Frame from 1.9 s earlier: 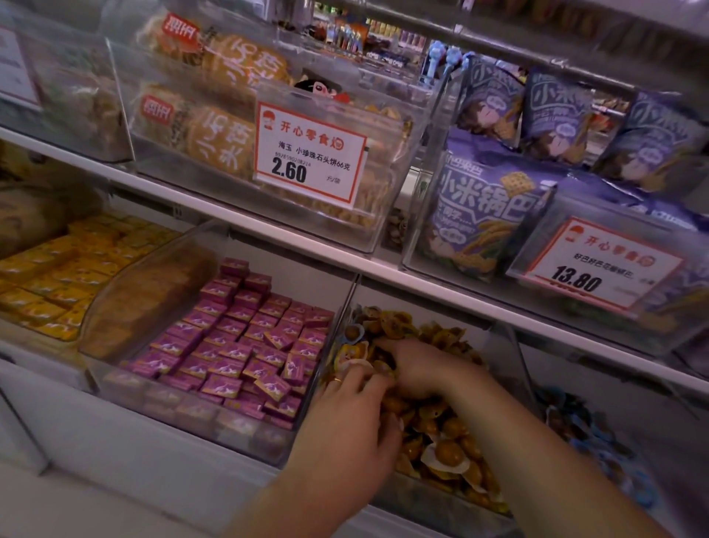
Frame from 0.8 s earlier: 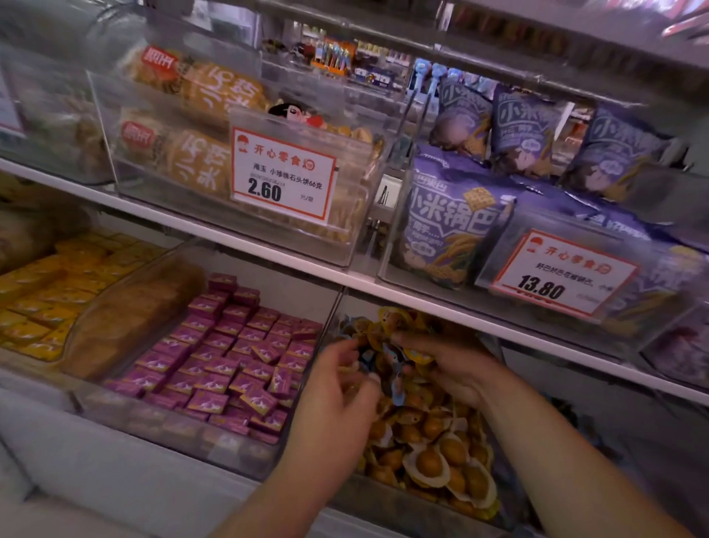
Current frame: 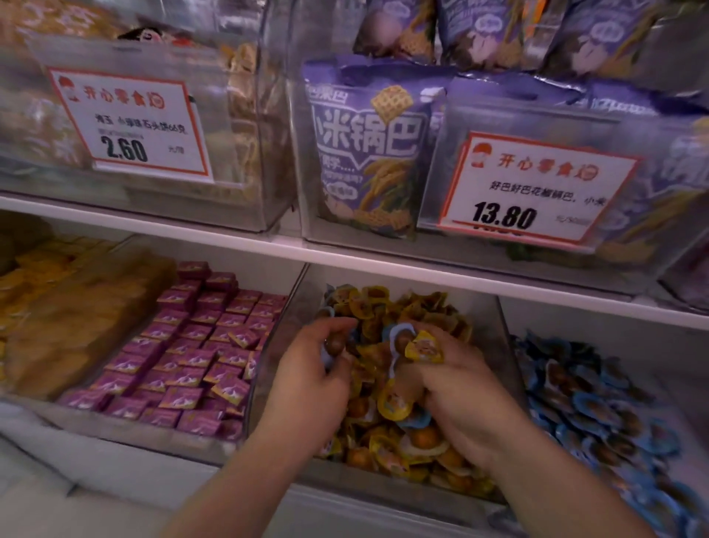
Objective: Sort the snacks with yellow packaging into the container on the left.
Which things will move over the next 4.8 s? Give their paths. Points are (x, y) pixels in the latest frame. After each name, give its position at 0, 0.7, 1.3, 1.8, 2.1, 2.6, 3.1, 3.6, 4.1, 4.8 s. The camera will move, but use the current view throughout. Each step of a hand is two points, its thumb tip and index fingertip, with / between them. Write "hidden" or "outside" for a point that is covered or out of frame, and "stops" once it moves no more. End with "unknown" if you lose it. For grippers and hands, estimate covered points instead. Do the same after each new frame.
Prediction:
blue-wrapped egg snack: (333, 345) (332, 346) (326, 350) (321, 352) (325, 338) hidden hidden hidden hidden hidden
handful of blue and yellow egg snacks: (410, 353) (396, 368) (382, 357) (403, 322) (403, 357) (477, 372) (539, 357) hidden hidden hidden
blue-wrapped egg snack: hidden (394, 405) (383, 405) (364, 348) (358, 324) hidden hidden hidden hidden hidden
left hand: (345, 352)/(357, 320) (348, 347)/(358, 334) (400, 415)/(387, 395) (355, 344)/(352, 345) (339, 317)/(348, 324) (503, 419)/(476, 316) (410, 377)/(431, 370) (267, 371)/(286, 350) (269, 384)/(290, 354) (272, 388)/(294, 370)
right hand: (400, 381)/(384, 340) (430, 369)/(393, 334) (369, 373)/(367, 335) (389, 330)/(384, 316) (396, 331)/(378, 334) (459, 336)/(431, 340) (543, 303)/(531, 313) (385, 348)/(370, 336) (343, 398)/(330, 380) (343, 429)/(350, 411)

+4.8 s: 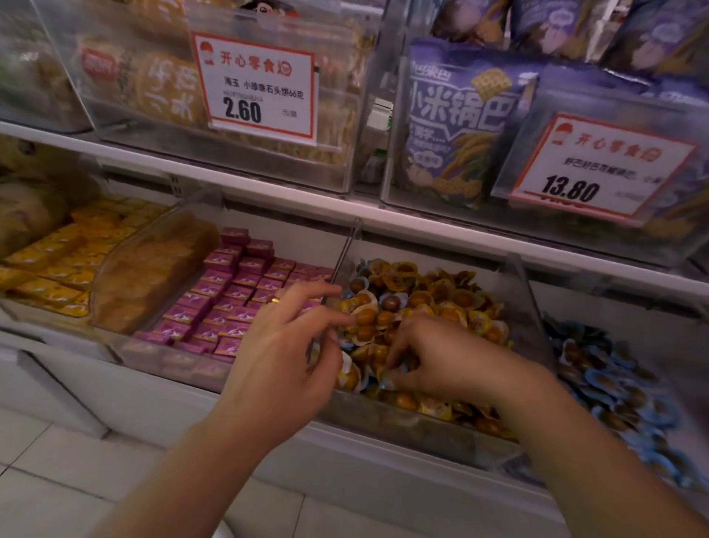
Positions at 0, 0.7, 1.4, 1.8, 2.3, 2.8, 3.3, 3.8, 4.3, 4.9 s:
blue-wrapped egg snack: hidden (283, 282) (283, 282) (293, 281) (385, 308) (455, 331) hidden hidden hidden hidden
small bunch of blue-wrapped egg snacks: hidden hidden hidden (360, 331) (448, 309) (476, 349) (587, 359) hidden hidden hidden
left hand: (336, 335)/(353, 322) (302, 288)/(294, 259) (302, 286)/(296, 258) (310, 284)/(305, 257) (402, 312)/(403, 285) (478, 332)/(474, 292) (448, 338)/(444, 322) (329, 310)/(333, 288) (330, 305)/(332, 278) (334, 305)/(335, 278)
right hand: (383, 381)/(388, 368) (331, 353)/(329, 337) (347, 388)/(326, 361) (345, 362)/(348, 351) (448, 290)/(431, 289) (449, 297)/(439, 293) (583, 317)/(567, 310) (415, 313)/(390, 299) (331, 311)/(330, 278) (330, 311)/(339, 311)

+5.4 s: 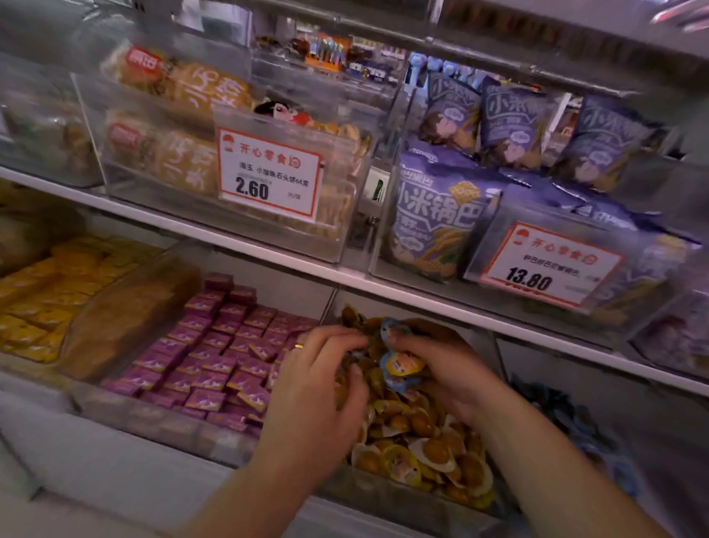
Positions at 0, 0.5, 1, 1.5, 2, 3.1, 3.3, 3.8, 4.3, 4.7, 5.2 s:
handful of blue-wrapped egg snacks: (400, 361) (422, 383) (403, 386) (422, 395) (439, 408) (576, 407) hidden hidden hidden hidden hidden
blue-wrapped egg snack: hidden hidden hidden (427, 463) (401, 405) (395, 399) (390, 366) hidden hidden hidden hidden
left hand: (359, 368)/(366, 338) (401, 412)/(400, 373) (381, 358)/(393, 349) (412, 402)/(399, 400) (413, 408)/(400, 406) (406, 408)/(417, 396) (397, 365)/(406, 352) (271, 304)/(296, 302) (267, 306)/(294, 311) (259, 304)/(285, 314) (267, 305)/(294, 318)
right hand: (385, 340)/(381, 335) (416, 360)/(406, 359) (404, 364)/(396, 369) (413, 354)/(410, 362) (429, 368)/(426, 389) (583, 367)/(567, 377) (540, 355)/(527, 353) (383, 371)/(387, 349) (368, 330)/(368, 327) (338, 358)/(341, 346) (344, 333)/(344, 323)

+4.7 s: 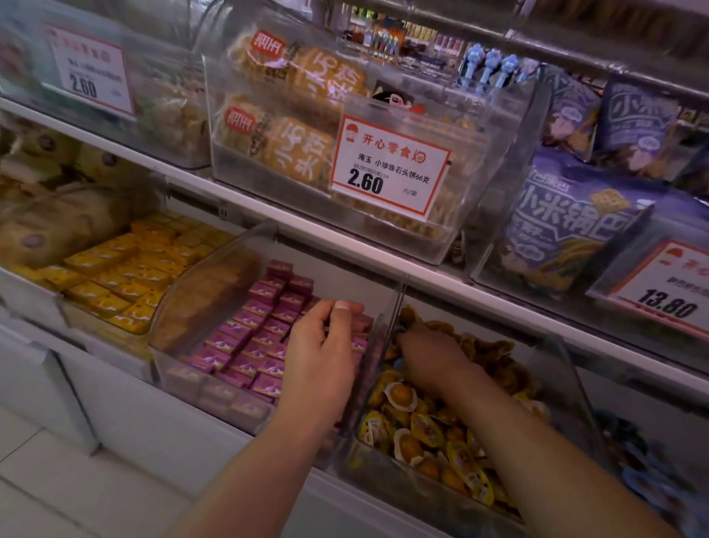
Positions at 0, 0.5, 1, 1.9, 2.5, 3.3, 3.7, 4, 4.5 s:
blue-wrapped egg snack: hidden hidden hidden (481, 373) (584, 453) hidden hidden hidden hidden
blue-wrapped egg snack: hidden hidden (394, 343) (518, 390) (604, 440) hidden hidden hidden hidden
left hand: (340, 298)/(365, 311) (348, 300)/(373, 316) (362, 302)/(387, 315) (495, 367)/(496, 364) (616, 463)/(583, 362) (394, 350)/(402, 332) (389, 354)/(390, 337) stops
right hand: (394, 359)/(396, 346) (402, 334)/(401, 323) (384, 349)/(384, 335) (509, 383)/(494, 369) (568, 405)/(544, 394) (613, 401)/(589, 385) (361, 439)/(359, 409) (404, 400)/(398, 376) (363, 439)/(362, 452)

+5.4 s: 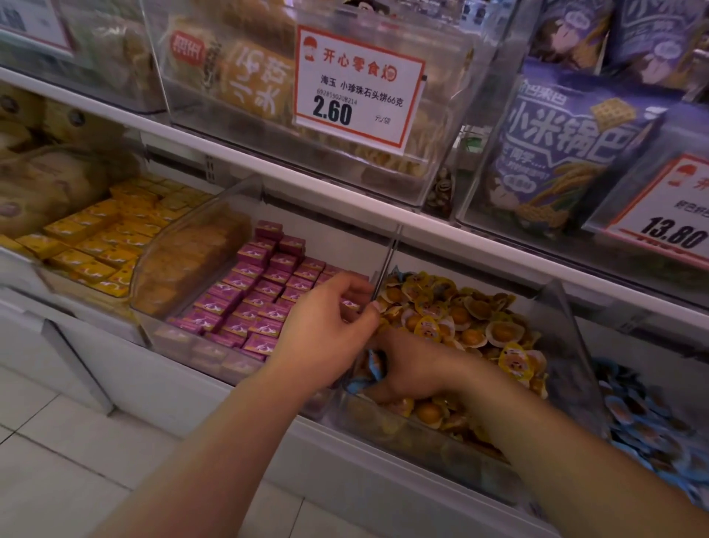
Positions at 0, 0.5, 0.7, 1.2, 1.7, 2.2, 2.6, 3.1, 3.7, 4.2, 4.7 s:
cluster of blue-wrapped egg snacks: (367, 373) (485, 330) (490, 339) (473, 371) (511, 363) hidden hidden hidden hidden hidden hidden
few blue-wrapped egg snacks: hidden hidden hidden hidden hidden hidden (386, 386) (386, 386) (383, 376) (377, 385) (409, 344)
left hand: (378, 299)/(376, 288) (459, 347)/(465, 317) (507, 358)/(485, 309) (461, 355)/(478, 346) (513, 363)/(530, 339) (464, 342)/(484, 336) (371, 328)/(394, 311) (371, 336)/(389, 310) (371, 334)/(391, 310) (373, 332)/(393, 311) (368, 316)/(386, 305)
right hand: (360, 395)/(356, 372) (479, 339)/(473, 318) (488, 350)/(477, 333) (516, 339)/(502, 332) (508, 329)/(491, 327) (666, 356)/(642, 359) (459, 360)/(425, 353) (395, 374)/(376, 326) (372, 402)/(367, 342) (375, 398)/(365, 358) (377, 364)/(380, 351)

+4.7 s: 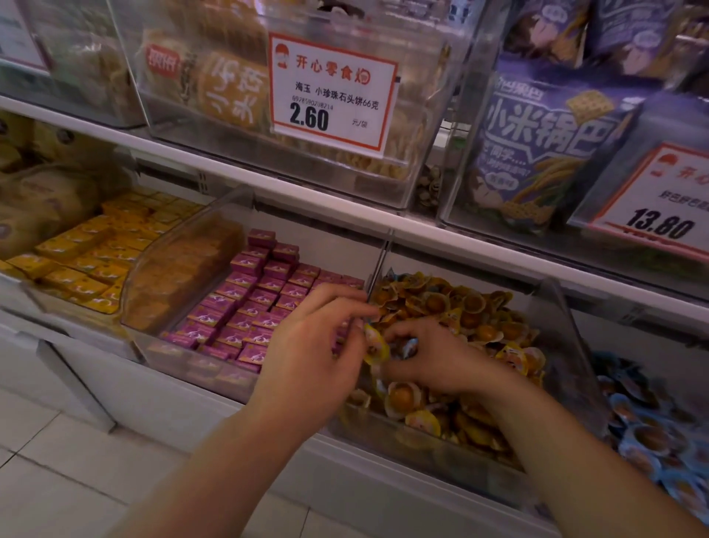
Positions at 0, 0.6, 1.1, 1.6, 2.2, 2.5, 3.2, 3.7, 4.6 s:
few blue-wrapped egg snacks: (403, 347) (480, 344) (502, 330) (642, 357) (620, 366) hidden hidden hidden hidden
blue-wrapped egg snack: hidden hidden hidden hidden (432, 408) (432, 323) (397, 337) (411, 333) hidden
few yellow-wrapped egg snacks: hidden hidden hidden hidden hidden hidden (410, 398) (447, 331) (489, 343)
left hand: (359, 321)/(377, 310) (469, 351)/(481, 329) (462, 338)/(463, 324) (444, 386)/(456, 368) (441, 427)/(447, 394) (439, 338)/(441, 309) (410, 341)/(418, 312) (421, 336)/(434, 310) (413, 398)/(414, 394)
right hand: (373, 369)/(375, 355) (484, 324)/(469, 324) (497, 323)/(492, 320) (607, 357)/(600, 341) (614, 375)/(636, 348) (531, 344)/(504, 330) (410, 421)/(400, 388) (428, 355)/(418, 335) (464, 343)/(490, 312)

